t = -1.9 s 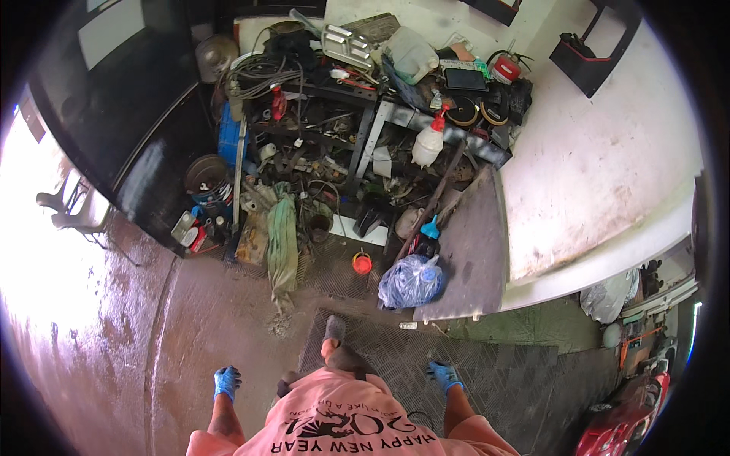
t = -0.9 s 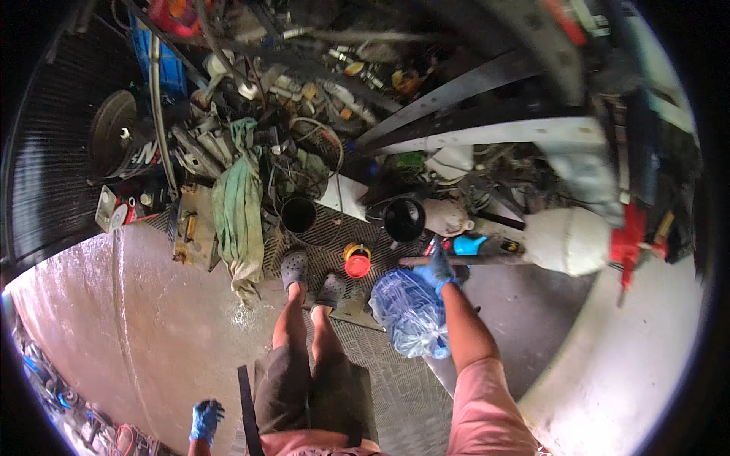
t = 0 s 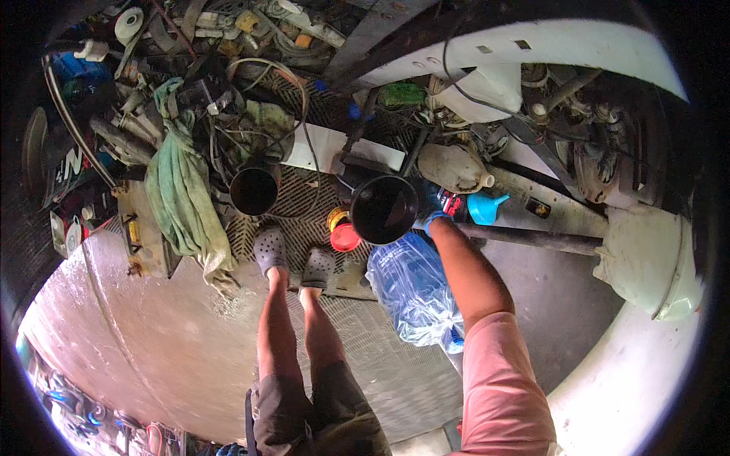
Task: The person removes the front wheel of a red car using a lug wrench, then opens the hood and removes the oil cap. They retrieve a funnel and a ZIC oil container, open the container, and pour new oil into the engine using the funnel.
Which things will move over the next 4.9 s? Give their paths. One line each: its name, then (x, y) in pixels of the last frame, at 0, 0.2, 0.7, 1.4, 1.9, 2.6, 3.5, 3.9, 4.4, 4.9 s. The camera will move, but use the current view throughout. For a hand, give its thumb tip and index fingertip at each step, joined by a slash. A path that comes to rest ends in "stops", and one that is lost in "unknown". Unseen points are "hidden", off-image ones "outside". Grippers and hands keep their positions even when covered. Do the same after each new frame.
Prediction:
black oil jug with black funnel: (382, 205) (361, 223) (337, 270) (371, 383) outside (444, 453) (440, 429) (486, 410) (510, 394) (540, 380)
left hand: (235, 448)/(239, 444) (222, 432)/(221, 432) (303, 283)/(292, 272) (207, 401)/(211, 405) (261, 359)/(259, 360) (461, 403)/(454, 400) (528, 351)/(524, 353) (540, 334)/(538, 336) (562, 342)/(560, 343) (559, 326)/(559, 323)
right hand: (402, 201)/(405, 188) (377, 207)/(376, 197) (360, 257)/(367, 230) (379, 381)/(401, 356) outside/(440, 453) outside/(434, 455) (450, 427)/(439, 432) (490, 410)/(480, 415) (516, 392)/(507, 396) (543, 378)/(536, 381)

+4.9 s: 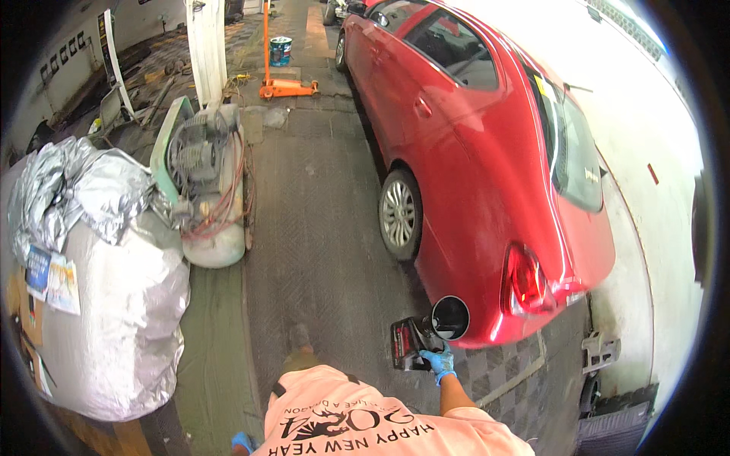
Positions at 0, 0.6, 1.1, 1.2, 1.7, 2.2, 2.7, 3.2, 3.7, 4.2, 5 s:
black oil jug with black funnel: (435, 331) (393, 143) (375, 70) (371, 60) (357, 36) (340, 18) (325, 21) (315, 23) (308, 42) stops
green-handled screwdriver: hidden hidden hidden hidden hidden (283, 45) (283, 45) (283, 45) (280, 47) (279, 51) (267, 50)
left hand: (250, 432)/(246, 432) (250, 194)/(253, 199) (264, 152)/(266, 158) (268, 114)/(270, 116) (283, 110)/(280, 114) (282, 69)/(283, 75) (282, 47)/(281, 50) (274, 34)/(271, 36) (284, 47)/(281, 45) (282, 47)/(282, 47) (272, 45)/(271, 46)
right hand: (420, 354)/(440, 343) (391, 180)/(407, 178) (375, 97)/(386, 99) (372, 86)/(381, 89) (358, 56)/(367, 57) (341, 34)/(349, 34) (326, 34)/(332, 35) (318, 34)/(321, 36) (312, 49)/(313, 51) (309, 55)/(308, 55) (303, 60)/(305, 64)

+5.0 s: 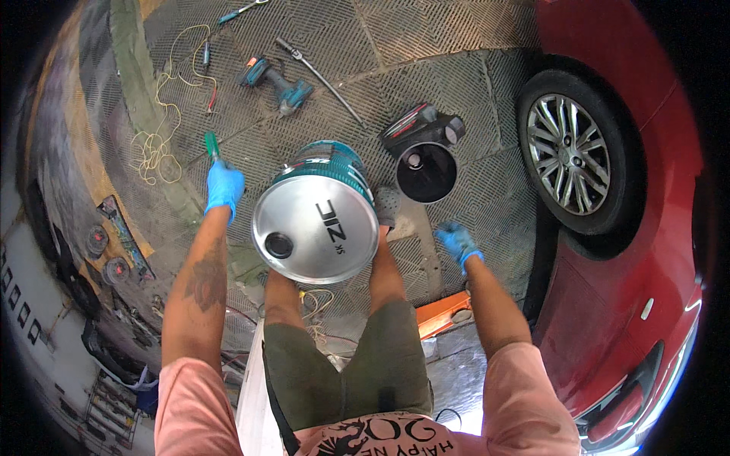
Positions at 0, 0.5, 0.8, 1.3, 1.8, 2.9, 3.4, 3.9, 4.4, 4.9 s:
teal ZIC oil pail with silver lid: (317, 219) (326, 222) (322, 225) (320, 236) (320, 236) (326, 253) stops
green-handled screwdriver: (212, 148) (275, 118) stops
black pail spout cap: (278, 244) (278, 244) (278, 244) (284, 241) (293, 253) (304, 284) (310, 266) (309, 273) (309, 262) (305, 267)
left hand: (229, 168)/(230, 170) (243, 160)/(239, 148) (267, 219)/(261, 198) (250, 225)/(250, 207) (234, 247)/(228, 226) (288, 274)/(300, 244) (310, 281)/(310, 276) (309, 290)/(302, 277) (303, 276)/(303, 269) (312, 271)/(311, 276)
right hand: (436, 228)/(439, 224) (357, 254)/(374, 252) (271, 263)/(283, 252) (272, 266)/(280, 247) (284, 259)/(287, 255) (299, 299)/(305, 296) (332, 325)/(335, 319) (310, 325)/(312, 317) (310, 330)/(312, 322) (314, 329)/(316, 322)

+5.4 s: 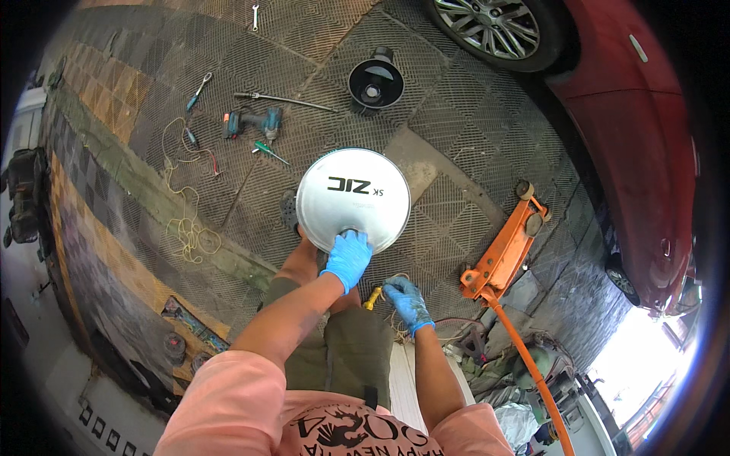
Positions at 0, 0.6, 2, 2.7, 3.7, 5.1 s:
teal ZIC oil pail with silver lid: (354, 201) (354, 201) (354, 201) (354, 201) (341, 189) (343, 188)
black pail spout cap: (349, 235) (348, 240) (285, 200) (232, 146) stops
left hand: (362, 251)/(359, 244) (336, 241)/(344, 243) (267, 199)/(284, 204) (288, 228)/(304, 238) (294, 127)/(298, 141) (294, 208)/(289, 204)
right hand: (386, 288)/(385, 284) (388, 288)/(387, 284) (294, 210)/(290, 191) (403, 199)/(428, 192) (359, 243)/(353, 249) (422, 211)/(414, 215)

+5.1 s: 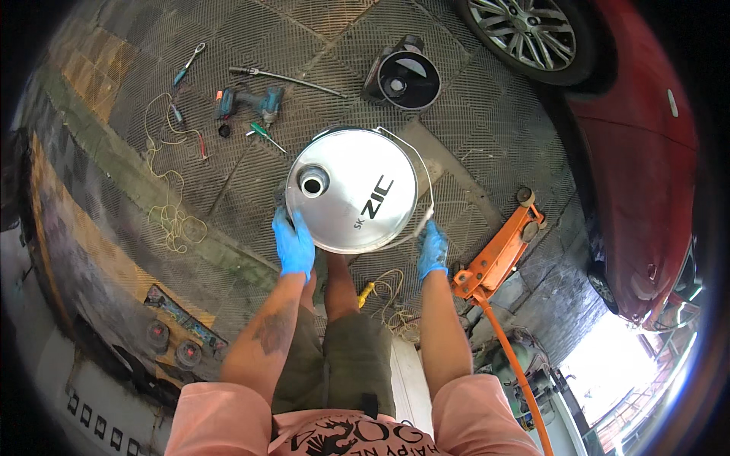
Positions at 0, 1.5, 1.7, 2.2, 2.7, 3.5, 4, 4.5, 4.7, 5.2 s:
teal ZIC oil pail with silver lid: (351, 189) (292, 207) (331, 220) (448, 218) (481, 180) (494, 172) (496, 177) (498, 178) stops
left hand: (298, 212)/(291, 205) (219, 184)/(223, 182) (246, 187)/(252, 184) (373, 168)/(369, 169) (418, 127)/(413, 138) (417, 122)/(412, 131) (416, 127)/(412, 137) stops
right hand: (431, 218)/(421, 219) (391, 182)/(377, 198) (435, 195)/(423, 212) (524, 219)/(513, 226) (543, 230)/(529, 235) (559, 234)/(546, 237) (567, 235)/(554, 251) stops

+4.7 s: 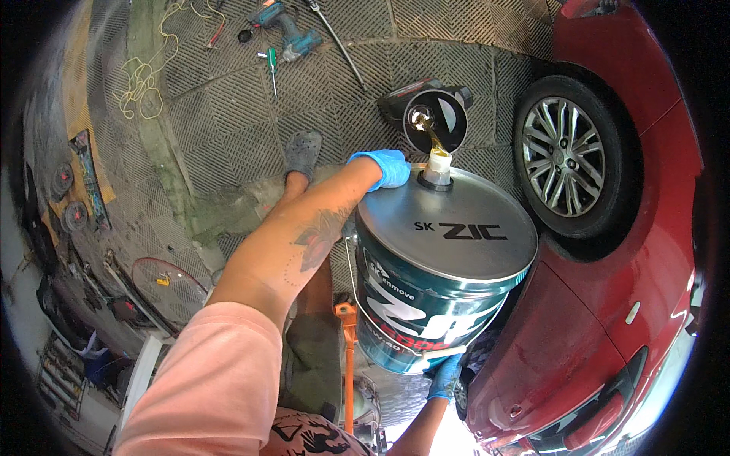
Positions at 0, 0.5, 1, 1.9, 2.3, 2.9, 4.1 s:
teal ZIC oil pail with silver lid: (443, 262) (441, 266) (436, 268) (434, 270) (423, 268) (406, 266) (411, 268)
left hand: (409, 169)/(395, 173) (406, 173)/(397, 175) (406, 173)/(392, 177) (402, 174)/(391, 177) (399, 168)/(384, 172) (390, 164)/(372, 170) (399, 170)/(381, 175)
right hand: (465, 348)/(443, 350) (465, 351)/(443, 354) (464, 353)/(443, 356) (460, 356)/(443, 360) (457, 352)/(435, 357) (451, 349)/(420, 363) (456, 352)/(427, 362)

